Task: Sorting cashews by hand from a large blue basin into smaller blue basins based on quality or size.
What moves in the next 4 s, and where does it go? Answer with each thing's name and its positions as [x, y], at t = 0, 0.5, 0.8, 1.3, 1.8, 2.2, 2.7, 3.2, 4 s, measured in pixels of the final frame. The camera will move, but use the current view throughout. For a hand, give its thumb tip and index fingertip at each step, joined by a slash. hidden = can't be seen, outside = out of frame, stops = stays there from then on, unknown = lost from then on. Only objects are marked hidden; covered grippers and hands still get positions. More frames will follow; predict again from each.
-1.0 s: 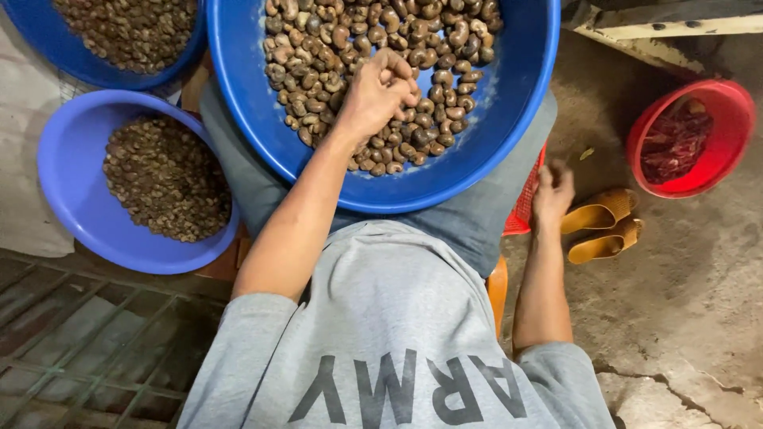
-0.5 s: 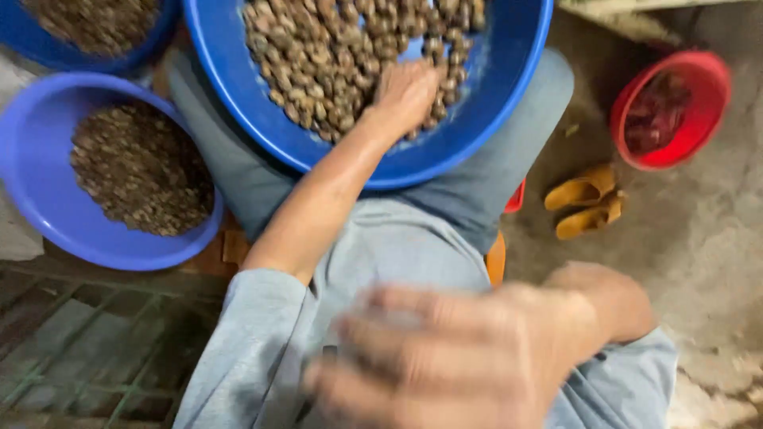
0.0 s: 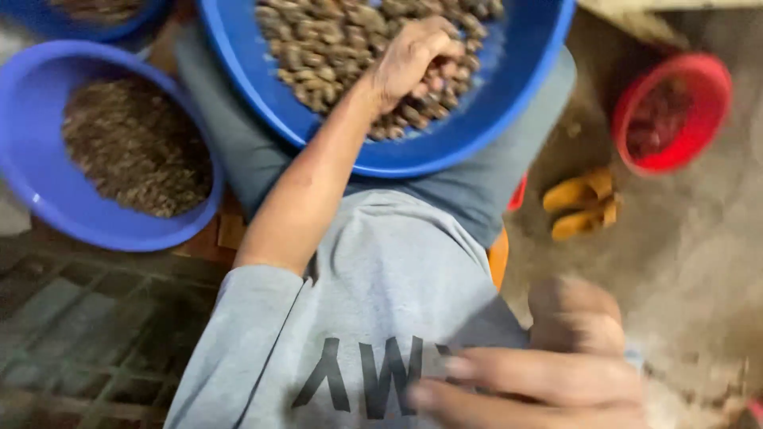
handful of cashews: [434, 76] [374, 29] [375, 33] hidden hidden hidden hidden hidden [379, 9]
left hand: [446, 50]/[453, 58] outside [391, 27]/[397, 27] [401, 31]/[398, 41] [387, 18]/[383, 22] [391, 24]/[390, 23] [380, 27]/[384, 23] [364, 21]/outside [397, 19]/outside
right hand: [478, 395]/[463, 397] [469, 116]/[465, 77] [424, 139]/[422, 105] [437, 115]/[446, 113] [453, 43]/[458, 25] [474, 18]/[468, 28] [422, 88]/[432, 67] [422, 59]/[419, 31] [435, 85]/[439, 58]

